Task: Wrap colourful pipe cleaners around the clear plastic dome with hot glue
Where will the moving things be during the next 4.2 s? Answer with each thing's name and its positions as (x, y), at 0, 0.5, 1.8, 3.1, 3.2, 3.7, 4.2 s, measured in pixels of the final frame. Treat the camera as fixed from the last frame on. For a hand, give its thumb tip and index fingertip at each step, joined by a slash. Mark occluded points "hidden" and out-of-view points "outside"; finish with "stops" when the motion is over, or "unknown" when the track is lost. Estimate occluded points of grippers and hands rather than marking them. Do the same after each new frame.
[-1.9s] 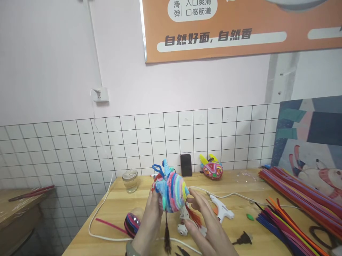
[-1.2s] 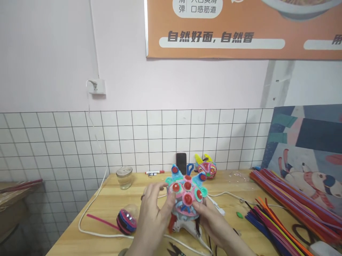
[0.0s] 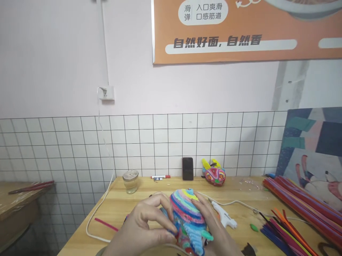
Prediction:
blue and pink pipe-cleaner lion head ornament: (188, 217) (190, 213) (184, 226) (183, 225) (183, 226) (182, 222) (184, 216)
left hand: (179, 239)/(181, 236) (183, 254)/(191, 255) (177, 205)/(174, 217) (171, 193)/(167, 206) (171, 193)/(168, 206) (168, 190)/(167, 204) (167, 189)/(167, 184)
right hand: (189, 239)/(189, 202) (194, 233)/(198, 203) (186, 250)/(185, 198) (198, 228)/(182, 211) (198, 227)/(182, 211) (196, 224)/(182, 212) (196, 216)/(184, 205)

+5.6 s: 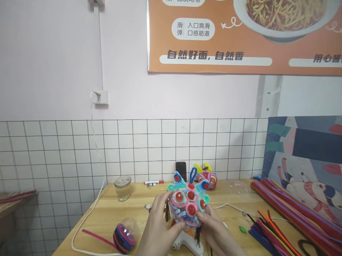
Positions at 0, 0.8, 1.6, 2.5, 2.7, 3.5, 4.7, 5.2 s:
blue and pink pipe-cleaner lion head ornament: (188, 203) (183, 204) (182, 202) (181, 202) (180, 201) (180, 201) (160, 191) (145, 183)
left hand: (179, 221)/(175, 193) (181, 218)/(168, 190) (184, 215)/(166, 190) (183, 219)/(165, 191) (179, 210)/(164, 190) (179, 209)/(165, 190) (164, 194)/(148, 183) (149, 184)/(134, 179)
right hand: (197, 210)/(191, 199) (193, 208)/(185, 198) (192, 206)/(185, 195) (191, 212)/(187, 193) (189, 214)/(185, 195) (189, 214)/(183, 196) (197, 191)/(195, 181) unknown

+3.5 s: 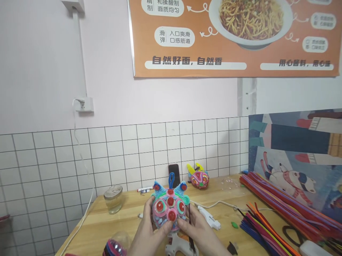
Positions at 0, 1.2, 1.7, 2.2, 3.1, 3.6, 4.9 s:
blue and pink pipe-cleaner lion head ornament: (170, 206) (150, 199) (134, 192) (132, 192) (139, 193) (142, 192) (148, 195)
pink pipe-cleaner head ornament with yellow horns: (200, 179) (200, 179) hidden hidden (204, 206) (200, 218) hidden
left hand: (170, 215)/(157, 196) (154, 201)/(138, 192) (138, 192)/(123, 189) (136, 191)/(120, 189) (141, 192)/(126, 186) (145, 194)/(129, 187) (152, 197)/(135, 187)
right hand: (179, 219)/(174, 201) (188, 194)/(186, 183) unknown

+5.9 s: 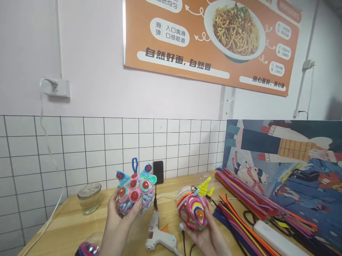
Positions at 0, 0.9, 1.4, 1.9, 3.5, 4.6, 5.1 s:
blue and pink pipe-cleaner lion head ornament: (137, 193) (140, 194) (138, 194) (127, 191) (141, 182) (143, 189) (143, 189)
pink pipe-cleaner head ornament with yellow horns: (193, 207) (198, 205) (199, 204) (200, 203) (194, 207) (174, 232) (172, 244)
left hand: (140, 194)/(122, 187) (143, 196)/(125, 187) (141, 195)/(124, 187) (131, 191)/(111, 185) (144, 181)/(141, 178) (177, 247)/(164, 220) (165, 237)/(166, 227)
right hand: (204, 206)/(193, 206) (209, 203)/(194, 204) (209, 204)/(194, 206) (208, 202)/(195, 203) (205, 204)/(193, 206) (186, 235)/(178, 219) (182, 248)/(185, 218)

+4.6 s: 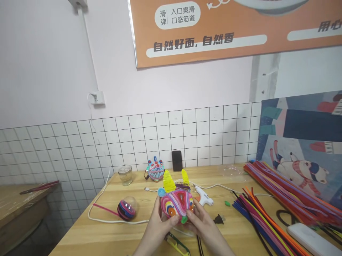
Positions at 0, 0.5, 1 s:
pink pipe-cleaner head ornament with yellow horns: (177, 205) (176, 212) (179, 232)
left hand: (176, 214)/(170, 195) (168, 205)/(172, 200) (174, 222)/(174, 206)
right hand: (187, 208)/(185, 197) (184, 217)/(191, 198) (193, 203)/(188, 204)

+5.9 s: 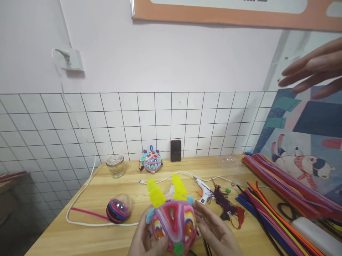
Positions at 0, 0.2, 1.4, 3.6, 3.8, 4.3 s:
pink pipe-cleaner head ornament with yellow horns: (173, 223) (161, 211) (175, 225) hidden (202, 160) (202, 160)
left hand: (163, 229)/(157, 206) (153, 217)/(147, 201) (171, 247)/(160, 204) (138, 210)/(134, 210) (138, 210)/(132, 208) (141, 212)/(136, 209)
right hand: (202, 224)/(198, 205) (197, 227)/(193, 209) (183, 234)/(192, 193) unknown

